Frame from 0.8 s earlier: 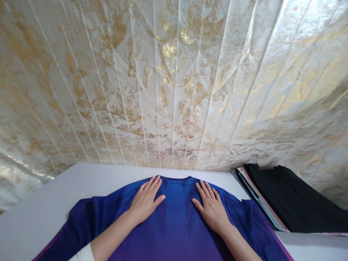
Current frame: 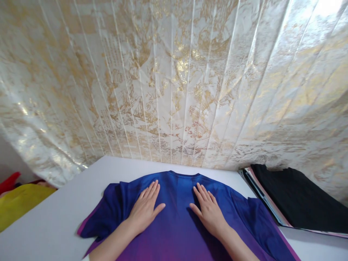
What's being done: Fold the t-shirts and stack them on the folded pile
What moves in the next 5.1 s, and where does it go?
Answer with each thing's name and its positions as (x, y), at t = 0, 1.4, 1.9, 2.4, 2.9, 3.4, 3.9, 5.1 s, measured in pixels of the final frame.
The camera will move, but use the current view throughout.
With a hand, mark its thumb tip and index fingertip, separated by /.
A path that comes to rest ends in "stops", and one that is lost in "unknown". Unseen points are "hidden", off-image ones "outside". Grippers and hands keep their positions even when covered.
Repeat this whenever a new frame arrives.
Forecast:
left hand: (166, 204)/(163, 186) (156, 207)/(157, 191) unknown
right hand: (192, 202)/(195, 187) (236, 224)/(234, 206) (235, 226)/(233, 207) (225, 216)/(226, 199) (198, 189)/(202, 178) (201, 203)/(202, 187) (235, 222)/(236, 204) (136, 197)/(138, 183)

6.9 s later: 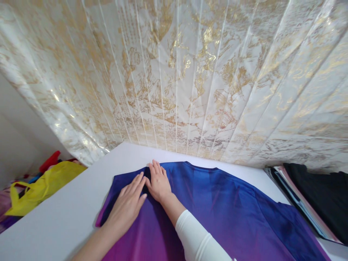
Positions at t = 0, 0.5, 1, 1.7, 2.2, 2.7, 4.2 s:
blue and magenta gradient t-shirt: (195, 223) (195, 223) (200, 239) (196, 225) (206, 226) stops
left hand: (142, 195)/(144, 180) (149, 195)/(147, 179) (182, 194)/(183, 177) (289, 224)/(278, 203) (249, 200)/(248, 186) (176, 176)/(175, 165) (178, 173)/(176, 163)
right hand: (146, 179)/(150, 165) (232, 207)/(236, 191) (295, 219)/(288, 200) outside/(296, 253) (259, 213)/(255, 197) (267, 207)/(260, 190) (225, 176)/(230, 168)

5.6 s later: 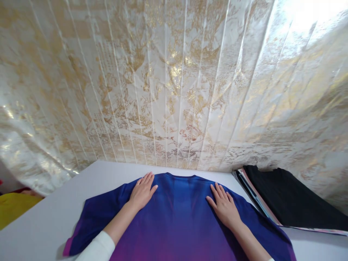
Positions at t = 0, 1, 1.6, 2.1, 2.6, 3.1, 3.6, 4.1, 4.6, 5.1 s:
left hand: (157, 186)/(156, 176) (157, 195)/(155, 182) (146, 205)/(146, 190) (148, 191)/(148, 179) (148, 186)/(147, 176) (144, 234)/(147, 209) (129, 249)/(132, 221) (125, 235)/(122, 210) (160, 186)/(158, 176) (153, 182)/(149, 174)
right hand: (207, 198)/(211, 186) (203, 196)/(204, 185) (220, 212)/(221, 197) (214, 197)/(215, 186) (214, 192)/(216, 182) (222, 249)/(220, 220) outside/(252, 255) (232, 260)/(231, 228) (189, 190)/(192, 179) (197, 184)/(200, 175)

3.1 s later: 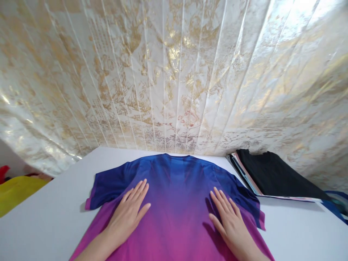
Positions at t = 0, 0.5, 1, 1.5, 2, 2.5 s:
blue and magenta gradient t-shirt: (174, 210) (174, 210) (174, 210) (174, 210) (174, 210) (170, 200)
left hand: (147, 202)/(149, 184) (135, 213)/(136, 193) (131, 203)/(127, 184) (160, 166)/(157, 159) (153, 164)/(150, 157) (98, 179)/(96, 179)
right hand: (212, 211)/(212, 191) (231, 237)/(235, 213) (219, 219)/(221, 196) (186, 170)/(189, 161) (193, 165)/(197, 158) (176, 167)/(176, 157)

